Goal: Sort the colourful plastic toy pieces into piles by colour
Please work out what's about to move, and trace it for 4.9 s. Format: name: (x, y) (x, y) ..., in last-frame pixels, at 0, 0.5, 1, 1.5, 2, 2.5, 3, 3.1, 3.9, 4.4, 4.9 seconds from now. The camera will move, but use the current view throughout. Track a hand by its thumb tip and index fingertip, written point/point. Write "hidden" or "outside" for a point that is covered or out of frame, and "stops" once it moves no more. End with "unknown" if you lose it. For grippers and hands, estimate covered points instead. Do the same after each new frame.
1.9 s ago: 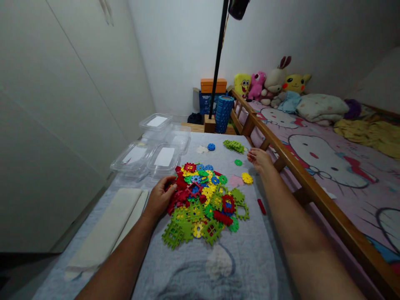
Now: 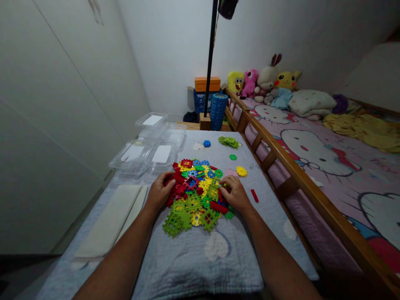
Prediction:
red square frame piece: (222, 196) (222, 196) (222, 197) (243, 188) (253, 198) stops
heap of colourful toy pieces: (197, 196) (197, 196) (197, 196) (197, 196) (197, 196) (198, 196) (192, 196) (189, 197) (190, 199) stops
left hand: (176, 181)/(175, 175) (176, 180)/(175, 175) (176, 181)/(176, 175) (176, 181)/(175, 175) (176, 181)/(175, 175) (175, 178)/(174, 173) (173, 178)/(173, 171) (174, 178)/(172, 171) (171, 177)/(171, 172) (168, 176)/(169, 170) (168, 175)/(168, 170)
right hand: (222, 188)/(219, 186) (222, 187)/(219, 188) (220, 194)/(218, 190) (241, 181)/(243, 180) (252, 191)/(251, 188) (222, 194)/(226, 182) (206, 197)/(212, 184) (200, 197)/(206, 184) (215, 173)/(215, 172) (198, 179)/(201, 173) (201, 166)/(200, 167)

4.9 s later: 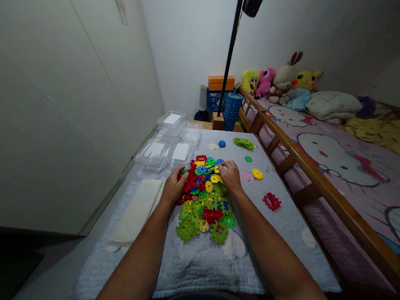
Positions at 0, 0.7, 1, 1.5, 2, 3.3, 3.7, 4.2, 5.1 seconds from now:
red stick piece: hidden hidden hidden hidden hidden (230, 178) (230, 178) (230, 178) (265, 184)
right hand: (219, 166)/(217, 167) (192, 169)/(188, 168) (194, 172)/(191, 175) (221, 168)/(214, 166) (223, 176)/(221, 171) (256, 170)/(254, 168) (264, 174)/(262, 173) (238, 173)/(235, 173) (267, 189)/(265, 187)

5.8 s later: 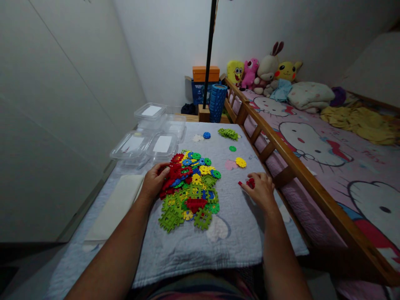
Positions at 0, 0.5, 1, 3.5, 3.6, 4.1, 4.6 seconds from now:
right hand: (244, 183)/(247, 179) (243, 190)/(242, 186) (215, 185)/(206, 181) (230, 130)/(228, 129) (222, 136)/(219, 134) (203, 143)/(204, 140) (234, 151)/(230, 147)

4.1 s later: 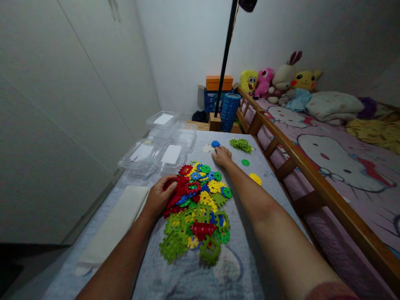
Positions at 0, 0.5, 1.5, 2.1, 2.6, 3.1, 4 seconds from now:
green gear piece: (226, 193) (226, 193) (226, 193) (226, 193) (226, 192) (229, 192) (246, 160)
right hand: (213, 154)/(214, 151) (247, 165)/(243, 160) (253, 184)/(252, 174) (258, 211)/(255, 207) (230, 195)/(226, 186) (233, 193)/(230, 192) (250, 161)/(251, 160)

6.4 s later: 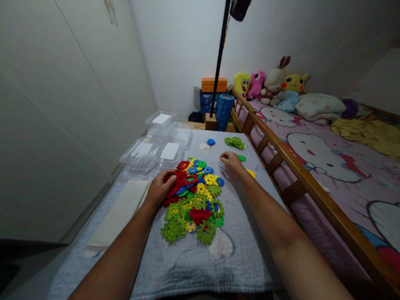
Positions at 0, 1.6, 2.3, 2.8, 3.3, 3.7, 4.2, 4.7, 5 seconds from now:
blue gear piece: (209, 170) (209, 170) (209, 171) (212, 167) (216, 148) (211, 142) stops
right hand: (222, 159)/(220, 160) (244, 158)/(245, 157) (207, 173)/(206, 168) (214, 169)/(214, 168) (216, 150)/(219, 148) (211, 142)/(215, 142) (213, 147)/(215, 146) (212, 174)/(211, 169) (213, 169)/(215, 167)

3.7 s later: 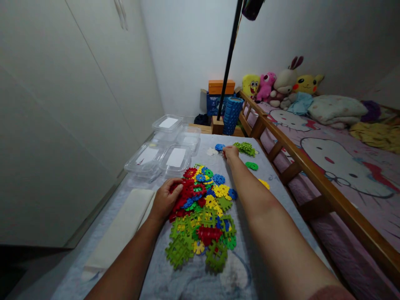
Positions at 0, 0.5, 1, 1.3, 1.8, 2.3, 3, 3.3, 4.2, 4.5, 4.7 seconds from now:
blue gear piece: (219, 179) (219, 179) (217, 178) (219, 177) (220, 149) stops
blue gear piece: hidden hidden hidden hidden (217, 171) (217, 171) (217, 170) (220, 167) (219, 146) stops
right hand: (219, 147)/(223, 147) (221, 153)/(224, 152) (221, 182)/(220, 177) (222, 177)/(224, 176) (222, 152)/(225, 151) (221, 149)/(223, 147) (216, 174)/(215, 168) (219, 167)/(220, 166) (221, 149)/(225, 147) (223, 160)/(226, 159) (220, 176)/(220, 175)

